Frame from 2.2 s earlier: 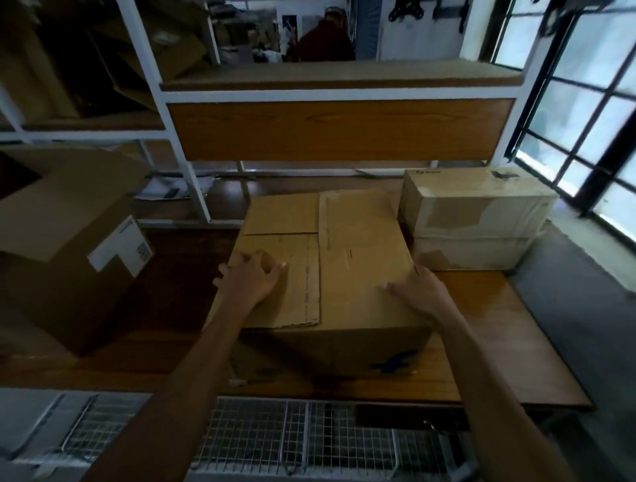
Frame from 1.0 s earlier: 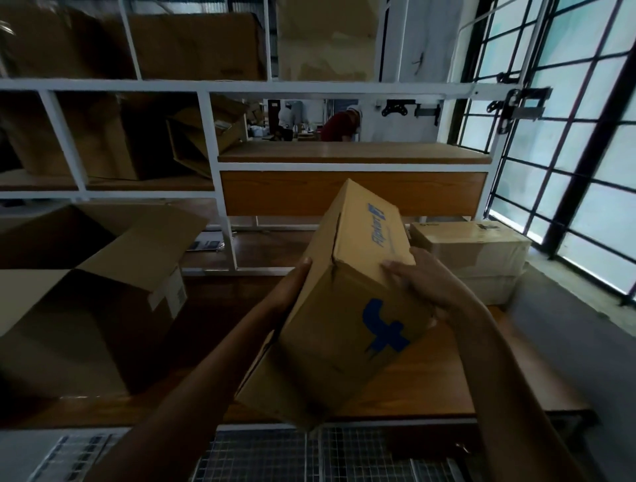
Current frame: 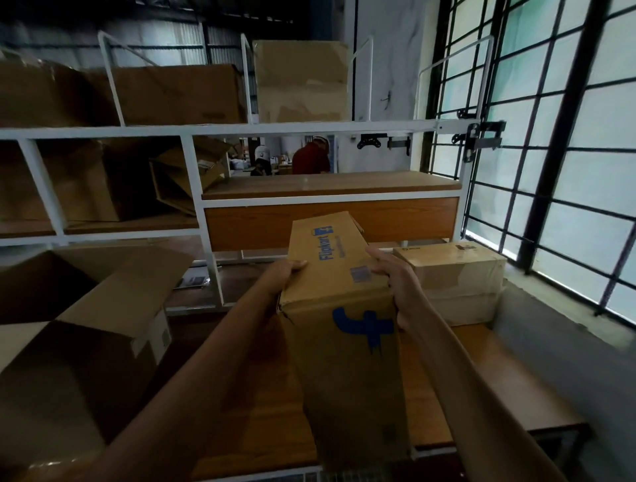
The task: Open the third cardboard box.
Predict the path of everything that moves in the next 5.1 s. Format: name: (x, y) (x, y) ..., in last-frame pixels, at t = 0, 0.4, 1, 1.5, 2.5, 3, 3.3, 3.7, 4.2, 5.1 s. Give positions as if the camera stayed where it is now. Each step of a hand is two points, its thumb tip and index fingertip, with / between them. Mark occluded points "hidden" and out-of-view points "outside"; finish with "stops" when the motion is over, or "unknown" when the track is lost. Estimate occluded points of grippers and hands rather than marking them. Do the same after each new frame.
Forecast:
brown Flipkart cardboard box: (343, 328) (328, 340) (334, 368) (329, 369) (350, 423) (344, 418) (341, 405) (335, 388) (346, 388) (309, 397)
left hand: (308, 262)/(309, 272) (260, 313)/(272, 318) (258, 342)/(264, 353) (273, 341)/(272, 329) (299, 441)/(296, 433) outside (306, 460)/(307, 458) (328, 386)/(330, 380) (393, 329)/(403, 318) (400, 362)/(372, 344)
right hand: (369, 261)/(361, 246) (316, 282)/(316, 263) (285, 375)/(298, 356) (322, 351)/(342, 325) (390, 435)/(406, 414) outside outside/(380, 457) (377, 403)/(378, 373) (415, 337)/(424, 311) (441, 364)/(444, 354)

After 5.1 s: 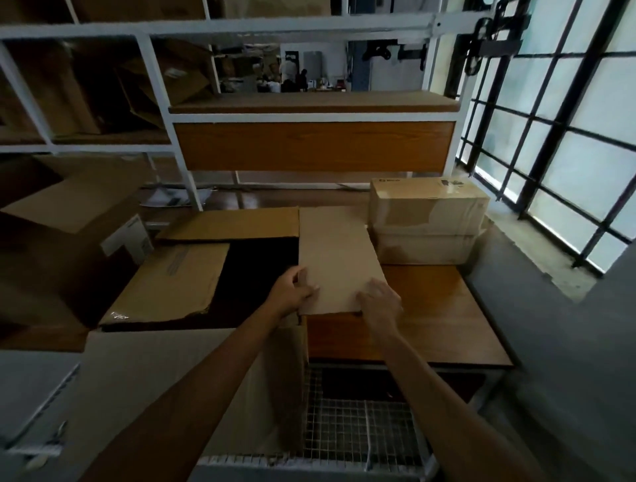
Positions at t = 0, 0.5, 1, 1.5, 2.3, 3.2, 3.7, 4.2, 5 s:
brown Flipkart cardboard box: (224, 303) (262, 311) (290, 312) (291, 321) (293, 311) (298, 314) (296, 316) (306, 302) (299, 298)
left hand: (319, 285)/(303, 267) (323, 295)/(329, 295) (251, 269)/(247, 273) (231, 250)/(235, 230) (244, 218)/(233, 197) (239, 220)/(230, 214) (226, 218)/(220, 214) (181, 208)/(190, 222) (152, 250)/(149, 240)
right hand: (360, 291)/(371, 283) (327, 284)/(320, 279) (279, 278)/(278, 270) (268, 257)/(272, 233) (310, 222)/(308, 195) (312, 223)/(313, 215) (265, 240)/(268, 240) (187, 226)/(191, 224) (121, 279)/(162, 269)

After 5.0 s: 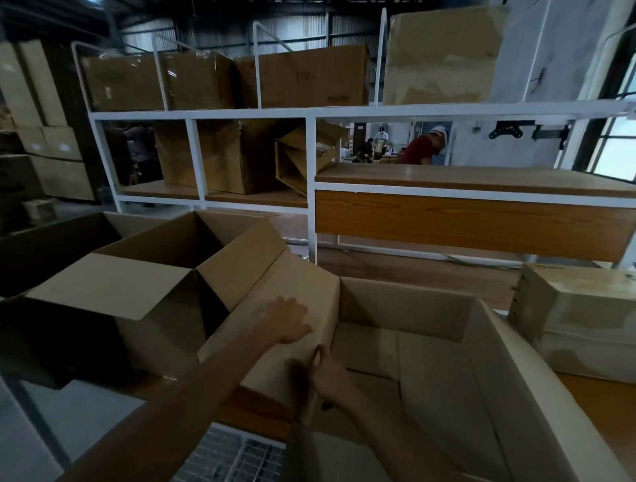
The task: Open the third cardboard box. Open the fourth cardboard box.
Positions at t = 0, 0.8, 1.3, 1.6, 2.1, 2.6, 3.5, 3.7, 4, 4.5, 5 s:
brown Flipkart cardboard box: (402, 383) (363, 363) (343, 360) (335, 353) (319, 344) stops
small pale taped cardboard box: (581, 320) (581, 320) (581, 320) (581, 320) (581, 320) (581, 320) (581, 320) (599, 325) (591, 324) (629, 345) outside
left hand: (312, 322)/(303, 308) (298, 313)/(294, 306) (406, 427)/(398, 401) (383, 412)/(373, 400) (440, 407)/(428, 384) outside (621, 285)/(602, 278) (584, 269)/(567, 259) (565, 272)/(526, 259) (608, 295)/(580, 292) outside/(605, 380)
right hand: (294, 356)/(319, 345) (398, 334)/(404, 342) (433, 370)/(444, 356) (403, 371)/(415, 353) (463, 429)/(471, 394) outside outside outside outside outside outside

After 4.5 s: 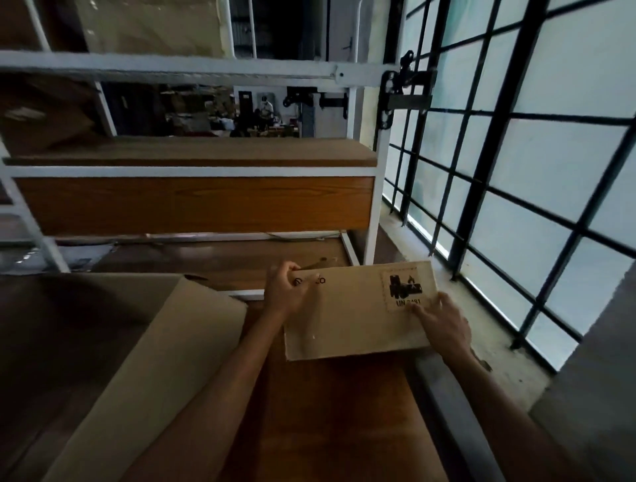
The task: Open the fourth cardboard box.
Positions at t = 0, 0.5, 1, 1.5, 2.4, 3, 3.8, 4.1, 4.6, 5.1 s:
small pale taped cardboard box: (360, 310) (358, 397) (363, 404) (356, 398) (346, 384) (353, 371) (347, 386) (345, 392) (347, 389) (341, 375)
left hand: (316, 272)/(302, 270) (309, 368)/(287, 370) (369, 391)/(366, 379) (305, 369)/(283, 358) (285, 316)/(287, 322) (314, 327)/(297, 308) (353, 365)/(350, 353) (302, 328)/(288, 331) (286, 361)/(275, 349) (279, 342)/(263, 333)
right hand: (409, 301)/(428, 300) (431, 396)/(445, 410) (362, 411)/(366, 375) (365, 398)/(374, 369) (376, 357)/(388, 335) (367, 353)/(395, 361) (355, 385)/(382, 371) (366, 350)/(384, 347) (390, 333)/(395, 353) (453, 374)/(454, 382)

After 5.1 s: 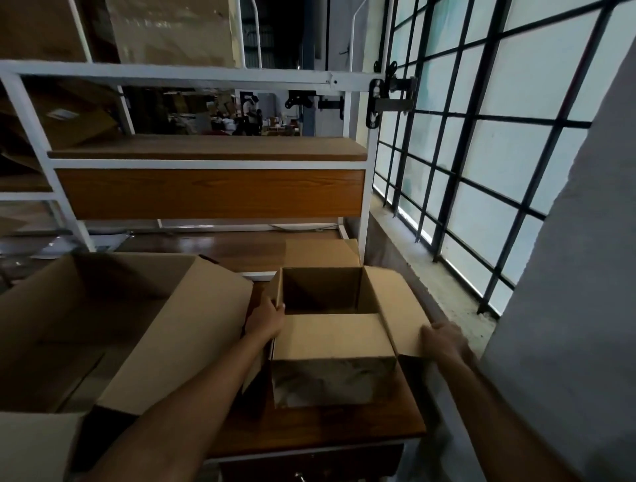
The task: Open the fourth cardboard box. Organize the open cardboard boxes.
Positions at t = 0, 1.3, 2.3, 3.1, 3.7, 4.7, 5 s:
small pale taped cardboard box: (333, 328) (326, 325) (349, 305) stops
left hand: (282, 304)/(269, 299) (325, 376)/(318, 370) outside unknown
right hand: (424, 328)/(426, 334) (357, 370)/(355, 362) outside/(265, 470) unknown

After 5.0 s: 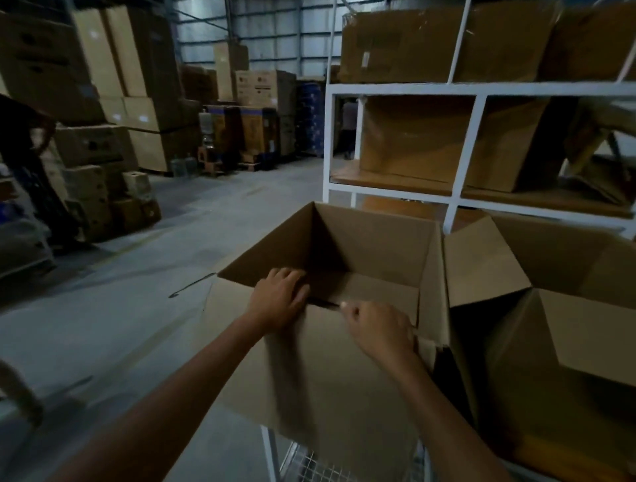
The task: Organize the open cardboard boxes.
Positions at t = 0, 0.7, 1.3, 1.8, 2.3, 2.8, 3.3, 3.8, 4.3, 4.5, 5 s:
large open brown cardboard box: (333, 313) (326, 305) (323, 293) (321, 296) (318, 291) (355, 285) stops
left hand: (311, 280)/(303, 283) (255, 271)/(237, 290) (253, 263)/(249, 278) (250, 266)/(246, 280) (249, 275)/(252, 279) (278, 351)/(299, 317) outside outside outside outside outside
right hand: (343, 301)/(349, 309) (351, 307)/(353, 333) (319, 306)/(344, 303) (318, 318)/(362, 304) (324, 318)/(372, 298) (349, 400)/(409, 381) outside unknown

